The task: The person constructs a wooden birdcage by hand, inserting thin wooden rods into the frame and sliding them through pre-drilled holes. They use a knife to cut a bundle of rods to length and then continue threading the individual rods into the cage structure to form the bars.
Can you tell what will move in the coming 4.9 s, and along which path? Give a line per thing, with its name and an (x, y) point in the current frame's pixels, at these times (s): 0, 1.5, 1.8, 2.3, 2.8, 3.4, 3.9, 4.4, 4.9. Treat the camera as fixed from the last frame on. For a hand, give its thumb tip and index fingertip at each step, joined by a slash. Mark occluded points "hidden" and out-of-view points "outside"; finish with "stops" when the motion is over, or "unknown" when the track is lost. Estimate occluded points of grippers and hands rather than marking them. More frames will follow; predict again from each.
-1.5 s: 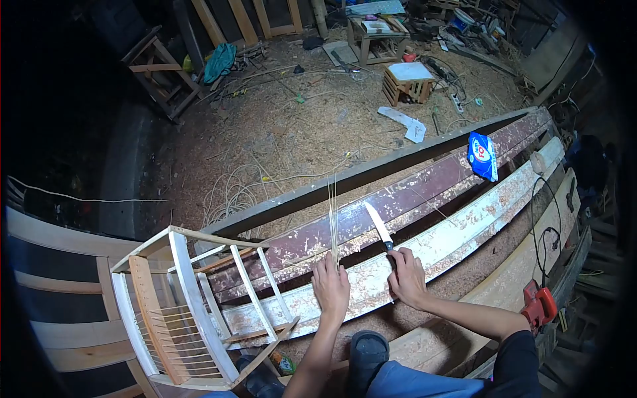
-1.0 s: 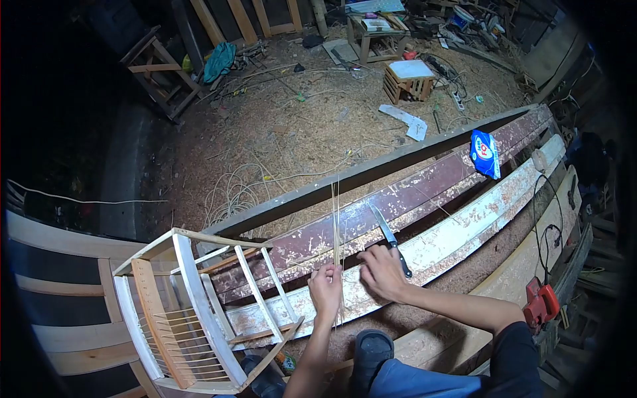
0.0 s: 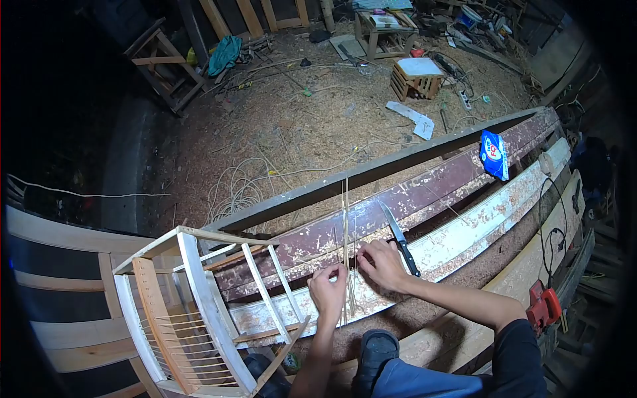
bundle of thin wooden rods: (346, 246) (190, 346) stops
single thin wooden rod: hidden (134, 321) (152, 318) (156, 327) (157, 328) (185, 329) (228, 340) (227, 343) (220, 341)
left hand: (340, 264)/(337, 265) (117, 353)/(96, 328) (135, 323)/(122, 299) (135, 328)/(132, 320) (133, 332)/(130, 325) (168, 341)/(144, 314) (172, 346)/(157, 330) (173, 349)/(159, 334) (176, 351)/(162, 338)
right hand: (361, 257)/(363, 255) (207, 349)/(165, 332) (200, 334)/(168, 318) (200, 337)/(179, 331) (200, 329)/(177, 315) (216, 341)/(190, 330) (218, 345)/(200, 335) stops

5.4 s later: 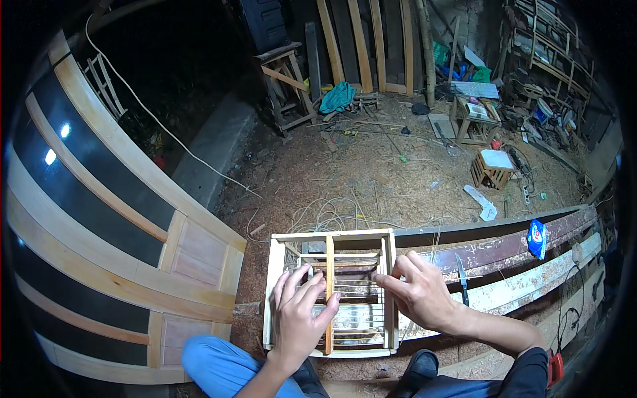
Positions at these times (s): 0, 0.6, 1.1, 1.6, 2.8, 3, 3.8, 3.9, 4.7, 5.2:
single thin wooden rod: (388, 281) (344, 279) (335, 272) (343, 276) (333, 280) stops
left hand: (336, 295)/(325, 284) (337, 301)/(324, 289) (297, 281)/(295, 268) (291, 277)/(291, 274) (269, 286)/(285, 286) (270, 285)/(286, 286) (272, 285)/(286, 286) (271, 286)/(286, 285) (272, 286)/(284, 286) (277, 284)/(287, 284)
right hand: (388, 290)/(379, 276) (358, 290)/(347, 278) (355, 290)/(341, 275) (360, 289)/(352, 275) (357, 293)/(340, 275) (358, 292)/(336, 276) (355, 292)/(339, 275) (356, 292)/(338, 275) (356, 293)/(341, 277) (366, 287)/(350, 272)

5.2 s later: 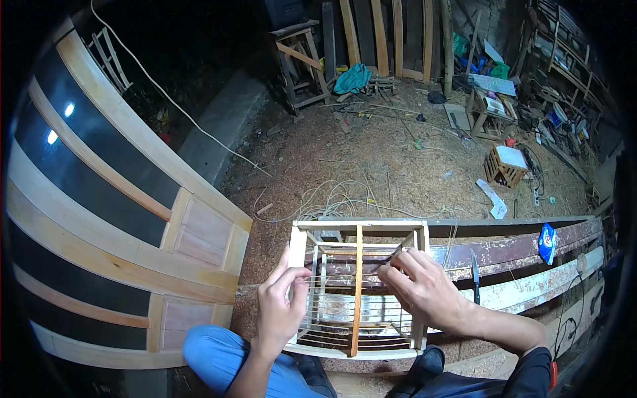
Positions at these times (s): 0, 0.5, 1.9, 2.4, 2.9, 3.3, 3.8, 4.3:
left hand: (297, 276)/(307, 276) (310, 273)/(309, 271) (328, 277)/(322, 279) (331, 285)/(326, 282) (329, 284)/(324, 282) (334, 272)/(330, 271) (334, 274)/(328, 271) (335, 276)/(325, 271)
right hand: (396, 284)/(380, 267) (386, 284)/(373, 270) (385, 287)/(378, 270) (386, 294)/(384, 282) (385, 292)/(379, 280) (387, 297)/(374, 279) (389, 292)/(380, 277) (391, 293)/(385, 277)

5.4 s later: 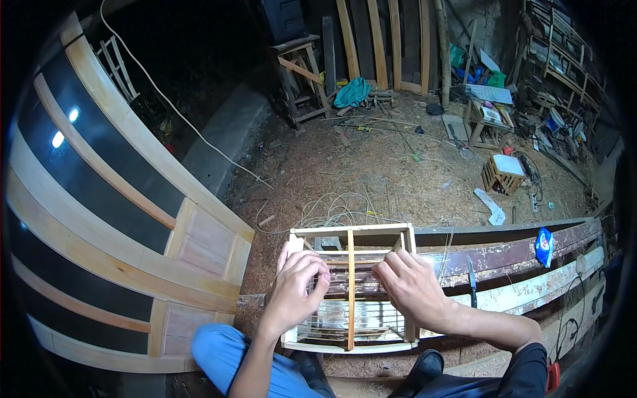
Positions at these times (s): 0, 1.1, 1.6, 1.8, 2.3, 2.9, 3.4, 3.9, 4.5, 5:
single thin wooden rod: (354, 273) (353, 272) (354, 272) (353, 271) (358, 273) (401, 267) (408, 267) (409, 267) (408, 269) (407, 272)
left hand: (328, 275)/(324, 276) (329, 271)/(321, 271) (326, 271)/(318, 270) (325, 275)/(318, 274) (329, 277)/(322, 274) (388, 269)/(387, 260) (397, 272)/(401, 265) (404, 271)/(401, 264) stops
right hand: (382, 279)/(382, 270) (379, 279)/(384, 274) (383, 282)/(382, 273) (401, 280)/(399, 267) (412, 267)/(417, 263) (415, 265)/(424, 260) (413, 268)/(419, 264) (420, 270)/(420, 263) (419, 279)/(418, 268) (411, 284)/(415, 276)

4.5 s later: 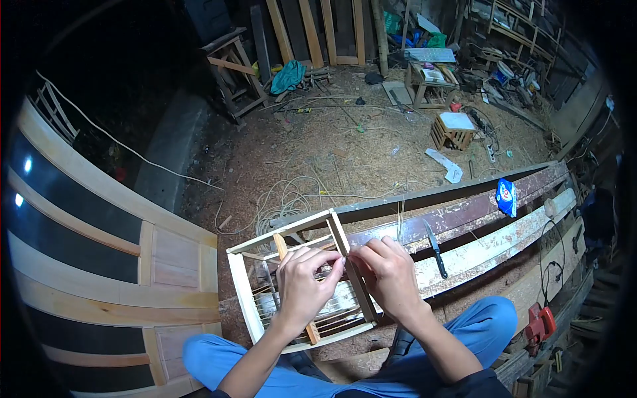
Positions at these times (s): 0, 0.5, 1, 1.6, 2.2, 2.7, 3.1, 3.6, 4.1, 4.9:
left hand: (341, 258)/(337, 255) (340, 258)/(336, 255) (341, 262)/(340, 256) (341, 263)/(338, 258) (339, 261)/(336, 257) (335, 260)/(335, 254) (331, 260)/(332, 250) (322, 258)/(333, 241) (320, 264)/(338, 241) (310, 274)/(331, 254)
right hand: (358, 263)/(355, 253) (351, 269)/(352, 261) (360, 258)/(355, 249) (353, 265)/(352, 258) (346, 265)/(348, 263) (340, 271)/(343, 267) (346, 261)/(349, 257) (341, 269)/(344, 263) (343, 278)/(347, 271) (342, 290)/(345, 287)

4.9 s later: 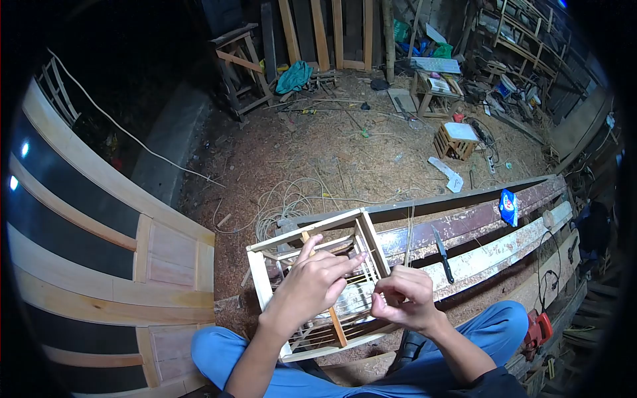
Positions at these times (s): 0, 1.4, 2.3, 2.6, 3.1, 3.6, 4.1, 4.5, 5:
left hand: (340, 276)/(363, 255) (349, 266)/(367, 244) (349, 262)/(357, 245) (352, 263)/(360, 249) (356, 266)/(360, 254) stops
right hand: (376, 291)/(380, 287) (379, 263)/(382, 238) stops

